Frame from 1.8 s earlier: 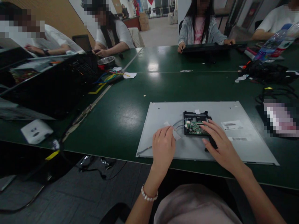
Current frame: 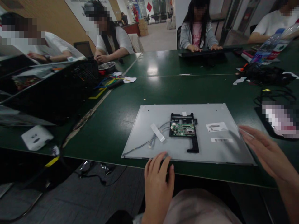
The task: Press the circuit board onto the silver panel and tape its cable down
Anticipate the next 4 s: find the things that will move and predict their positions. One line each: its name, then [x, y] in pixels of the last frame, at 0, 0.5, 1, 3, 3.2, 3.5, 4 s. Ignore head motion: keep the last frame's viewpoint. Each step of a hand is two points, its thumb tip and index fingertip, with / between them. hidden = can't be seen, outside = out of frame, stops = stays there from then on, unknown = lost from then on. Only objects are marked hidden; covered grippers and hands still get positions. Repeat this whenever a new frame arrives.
silver metal panel: [185, 133] [161, 129] [145, 124] [133, 121] stops
left hand: [170, 167]/[173, 159] [150, 156]/[145, 145] [134, 146]/[127, 138] unknown
right hand: [247, 136]/[242, 129] [208, 145]/[204, 129] [182, 146]/[177, 127] unknown

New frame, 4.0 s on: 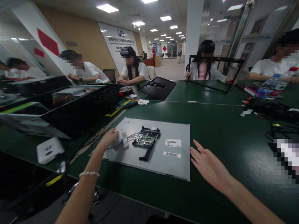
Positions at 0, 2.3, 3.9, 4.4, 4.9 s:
silver metal panel: [150, 144] [150, 144] [147, 148] [151, 152] [159, 157]
left hand: [118, 132]/[118, 130] [124, 116]/[125, 118] unknown
right hand: [200, 149]/[196, 139] [178, 194]/[168, 177] [204, 143]/[198, 136] [217, 147]/[207, 140] [232, 152]/[219, 145]

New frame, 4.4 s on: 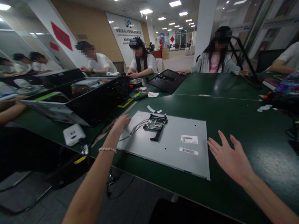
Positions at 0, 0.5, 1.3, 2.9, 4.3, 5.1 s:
silver metal panel: [163, 139] [170, 144] [191, 151] [224, 154] stops
circuit board in black bracket with cable: [155, 124] [155, 124] [155, 124] [155, 124] [223, 145] [222, 146]
right hand: [232, 138]/[219, 131] [248, 143]/[232, 136] [281, 153]/[261, 142] [279, 157]/[274, 146] [223, 155]/[220, 126] [224, 153]/[224, 130]

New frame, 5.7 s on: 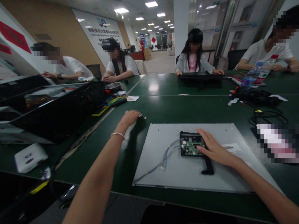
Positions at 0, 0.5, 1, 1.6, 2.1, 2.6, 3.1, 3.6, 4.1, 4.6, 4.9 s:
long white tape strip: [131, 115] [131, 115] [131, 115] [131, 115] [131, 115] [131, 115] [131, 116] [146, 121] [171, 152] stops
short white tape piece: [157, 119] [173, 121] [198, 130] [199, 130] [200, 130] [197, 135] stops
right hand: [198, 147]/[196, 130] [198, 148]/[196, 129] [198, 148]/[198, 127] [198, 147]/[198, 127] [199, 145]/[199, 126] [211, 128]/[207, 122] [211, 129]/[207, 124] [208, 133]/[208, 121] [196, 148]/[190, 132] [184, 163]/[175, 154] [181, 173]/[174, 161]

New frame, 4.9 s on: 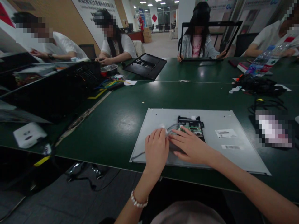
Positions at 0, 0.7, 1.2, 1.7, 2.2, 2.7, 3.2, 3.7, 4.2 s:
silver metal panel: [194, 139] [194, 139] [194, 139] [194, 139] [193, 139] [187, 138] [176, 136] [163, 136] [151, 133]
left hand: [165, 138]/[167, 131] [167, 139]/[167, 132] [169, 141]/[166, 132] [151, 140]/[148, 131] [140, 139]/[138, 130] [138, 138]/[137, 129] [159, 164]/[163, 157] [149, 157]/[147, 148] [138, 151]/[135, 144]
right hand: [174, 153]/[168, 142] [172, 166]/[167, 147] [235, 125]/[242, 111] [249, 134]/[250, 123] [254, 135]/[248, 130] [252, 134]/[244, 130] [234, 135]/[228, 130] [211, 138]/[206, 132] [188, 143]/[183, 135]

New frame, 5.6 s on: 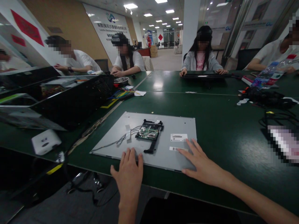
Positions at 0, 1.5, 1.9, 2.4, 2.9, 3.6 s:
silver metal panel: [152, 139] [143, 134] stops
circuit board in black bracket with cable: [149, 131] [149, 131] [137, 125] [134, 119] stops
long white tape strip: [128, 133] [128, 133] [128, 133] [128, 133] [124, 125] [119, 115]
left hand: [139, 155]/[136, 149] [136, 141]/[131, 142] [140, 138]/[138, 138] [139, 128]/[137, 126] [122, 124]/[118, 124] [119, 117]/[118, 120]
right hand: [183, 172]/[179, 151] [159, 164]/[159, 146] stops

